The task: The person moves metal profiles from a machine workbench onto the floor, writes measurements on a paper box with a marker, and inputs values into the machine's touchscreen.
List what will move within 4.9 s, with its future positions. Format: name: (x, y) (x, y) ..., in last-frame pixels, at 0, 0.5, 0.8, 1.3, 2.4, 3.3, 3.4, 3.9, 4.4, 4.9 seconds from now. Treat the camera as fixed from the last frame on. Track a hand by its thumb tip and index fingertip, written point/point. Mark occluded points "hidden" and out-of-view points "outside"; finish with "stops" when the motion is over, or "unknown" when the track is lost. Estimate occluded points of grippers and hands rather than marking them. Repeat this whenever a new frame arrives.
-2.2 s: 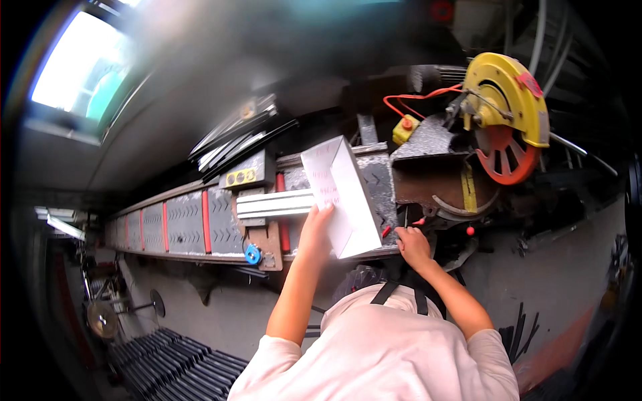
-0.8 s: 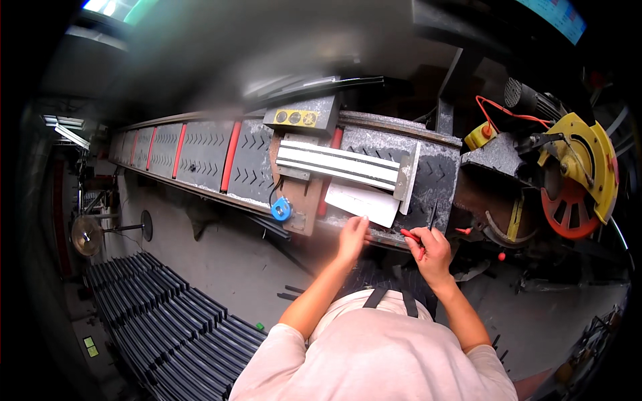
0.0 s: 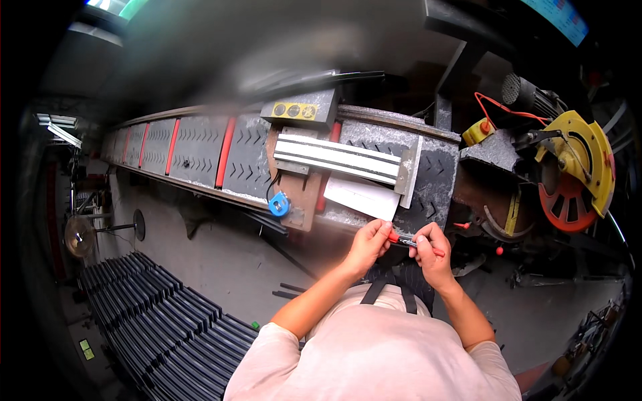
white paper box with red writing: (362, 197) (365, 198) (363, 196) (378, 191) (393, 174) (414, 167) stops
red marker pen: (409, 242) (413, 235) (390, 218) (378, 218) (404, 233) stops
left hand: (389, 222)/(392, 236) (340, 192)/(340, 201) (344, 183)/(339, 188) (362, 185)/(357, 189) (376, 178)/(378, 168) (404, 167)/(409, 163) stops
right hand: (417, 238)/(415, 242) (407, 236)/(409, 231) (389, 225)/(391, 219) (385, 226)/(386, 226) (537, 36)/(540, 24) (515, 24)/outside (515, 24)/outside (513, 23)/outside (512, 22)/outside (521, 20)/outside

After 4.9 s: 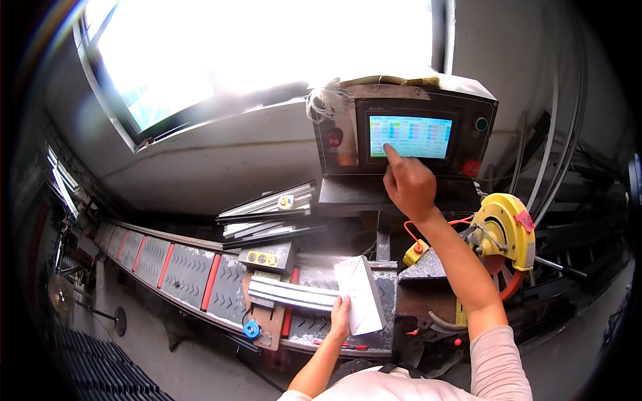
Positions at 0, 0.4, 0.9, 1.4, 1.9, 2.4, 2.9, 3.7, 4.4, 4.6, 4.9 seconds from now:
white paper box with red writing: (359, 296) (360, 296) (360, 297) (359, 296) (360, 282) (360, 273) (364, 269) stops
left hand: (346, 296)/(350, 295) (347, 297)/(351, 294) (347, 298)/(350, 295) (346, 296)/(350, 293) (351, 294)/(353, 276) (346, 290)/(347, 267) (353, 285)/(353, 264) stops
right hand: (391, 167)/(382, 145) (392, 155)/(389, 133) (384, 154)/(379, 132) (394, 153)/(395, 137) (398, 154)/(398, 142) (408, 157)/(405, 145) (409, 167)/(402, 156) (407, 168)/(399, 155) (415, 160)/(402, 138) (416, 162)/(404, 143) (420, 164)/(411, 150)

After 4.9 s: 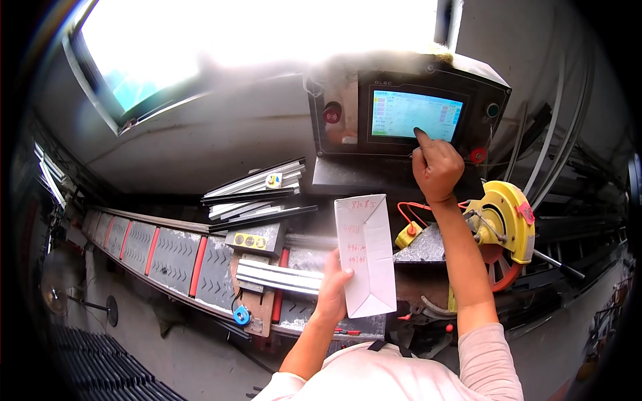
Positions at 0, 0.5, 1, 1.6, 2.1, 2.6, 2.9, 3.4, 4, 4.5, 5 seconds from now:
right hand: (425, 146)/(417, 130) (422, 146)/(415, 132) (422, 146)/(416, 132) (417, 146)/(412, 132) (418, 150)/(413, 141) (416, 148)/(413, 141) (418, 145)/(410, 127) (418, 142)/(414, 125) (413, 139)/(412, 115) (419, 146)/(413, 128) (416, 149)/(410, 135)

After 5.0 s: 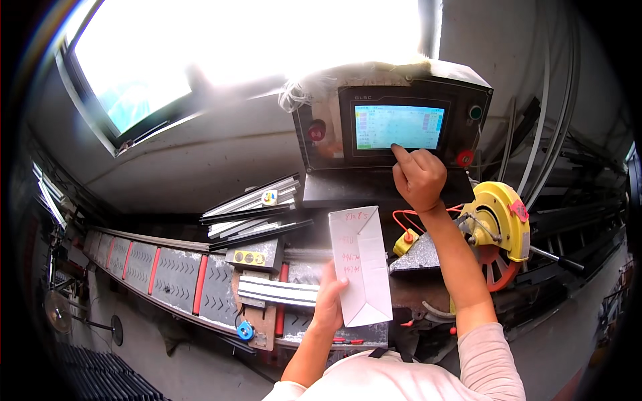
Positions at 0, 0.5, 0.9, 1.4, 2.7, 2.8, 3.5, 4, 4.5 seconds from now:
white paper box with red writing: (361, 266) (357, 266) (344, 265) (353, 266) (361, 262) (362, 262) (362, 252) stops
left hand: (345, 279)/(345, 257) (341, 279)/(342, 258) (332, 283)/(334, 258) (339, 283)/(340, 259) (345, 279)/(346, 253) (347, 279)/(348, 253) (348, 268)/(348, 243) stops
right hand: (403, 159)/(395, 146) (400, 163)/(396, 155) (422, 171)/(415, 151) (423, 172)/(416, 152) (402, 158)/(395, 146) (403, 158)/(395, 147) (396, 163)/(388, 151) (396, 158)/(384, 137) (396, 156)/(384, 136)

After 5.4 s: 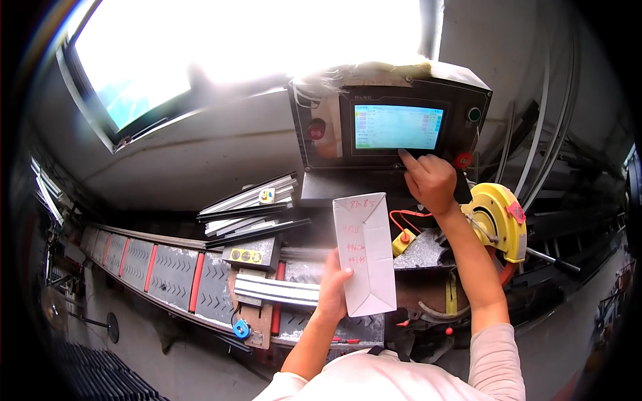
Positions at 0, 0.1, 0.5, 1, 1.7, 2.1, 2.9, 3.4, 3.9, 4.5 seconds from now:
right hand: (413, 168)/(403, 150) (413, 168)/(404, 149) (413, 166)/(401, 144) (395, 165)/(384, 148) (403, 162)/(395, 144) (416, 163)/(409, 147) (419, 165)/(415, 151) (414, 149)/(411, 125) (420, 147)/(417, 127) (405, 161)/(396, 148)

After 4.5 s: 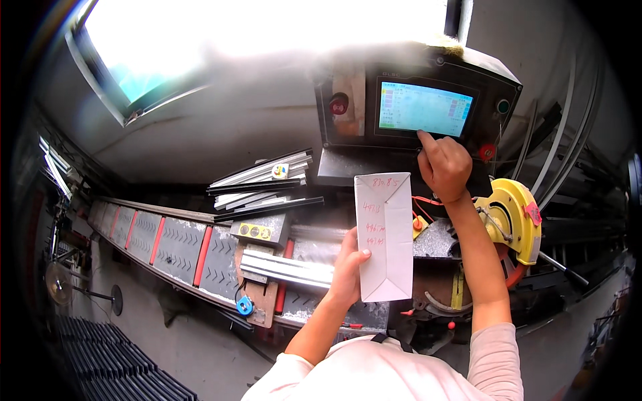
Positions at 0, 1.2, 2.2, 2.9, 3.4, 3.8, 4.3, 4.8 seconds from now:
right hand: (428, 145)/(420, 131) (412, 148)/(404, 129) (417, 141)/(409, 115) (427, 142)/(421, 118) (426, 148)/(422, 137) (425, 146)/(420, 132) (420, 146)/(414, 126) (418, 145)/(412, 122)

